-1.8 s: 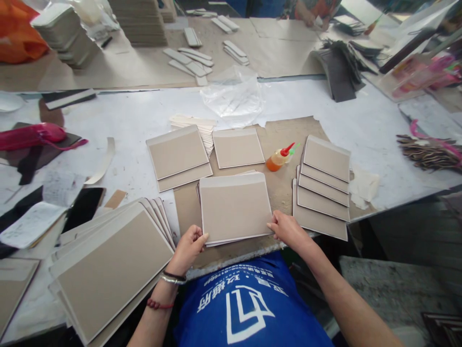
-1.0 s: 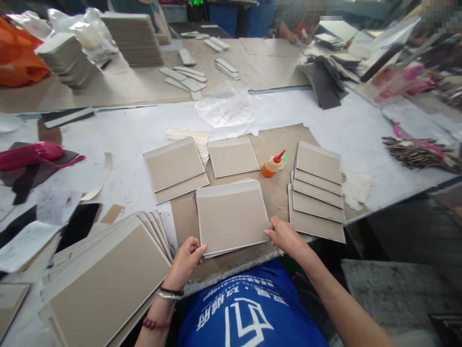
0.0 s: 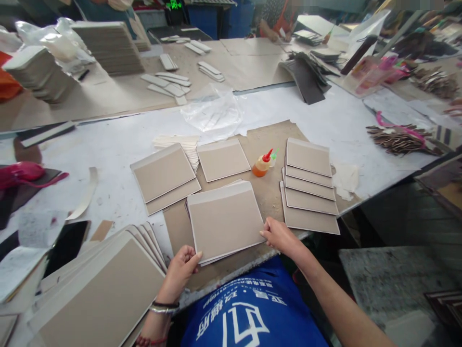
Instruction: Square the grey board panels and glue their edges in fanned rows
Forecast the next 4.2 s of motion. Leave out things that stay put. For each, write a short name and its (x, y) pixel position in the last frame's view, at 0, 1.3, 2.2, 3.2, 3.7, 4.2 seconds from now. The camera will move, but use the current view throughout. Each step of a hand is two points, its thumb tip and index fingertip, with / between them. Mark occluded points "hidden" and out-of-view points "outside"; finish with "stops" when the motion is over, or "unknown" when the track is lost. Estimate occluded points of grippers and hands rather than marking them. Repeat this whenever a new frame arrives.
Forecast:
right hand: (263, 232)/(266, 233) (264, 232)/(266, 233) (233, 221)/(234, 202) unknown

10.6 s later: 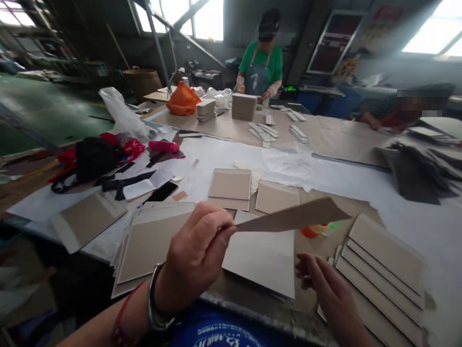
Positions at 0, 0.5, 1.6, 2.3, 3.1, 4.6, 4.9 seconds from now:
grey board panel with pale strip: (292, 217) (271, 245) (259, 247) stops
left hand: (230, 230)/(237, 228) (236, 236)/(233, 240) (230, 245)/(228, 250) stops
right hand: (309, 259)/(298, 255) (308, 276)/(305, 284) (292, 274)/(295, 288) (291, 276)/(292, 285) stops

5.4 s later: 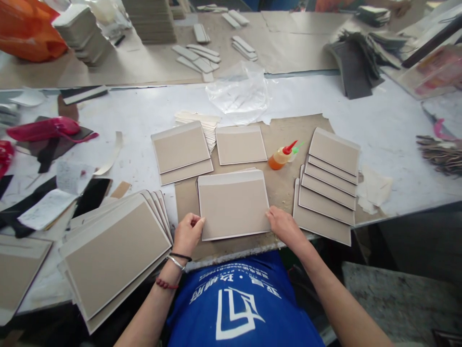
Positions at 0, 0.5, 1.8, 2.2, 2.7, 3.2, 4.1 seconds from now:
left hand: (204, 219)/(202, 224) (204, 219)/(201, 225) (217, 239)/(209, 213) (217, 237)/(211, 214) stops
right hand: (268, 213)/(268, 218) (268, 213)/(269, 218) (268, 214)/(269, 218) (269, 214)/(268, 218) (269, 213)/(268, 219) (269, 214)/(271, 221) (230, 211)/(231, 191)

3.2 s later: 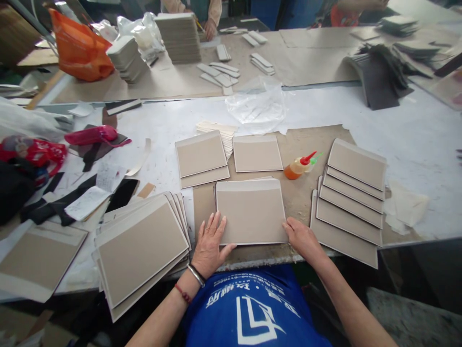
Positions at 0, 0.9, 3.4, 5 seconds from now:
grey board panel with pale strip: (251, 212) (250, 211) (399, 330) outside
right hand: (284, 224)/(286, 232) (245, 218)/(247, 198) outside outside

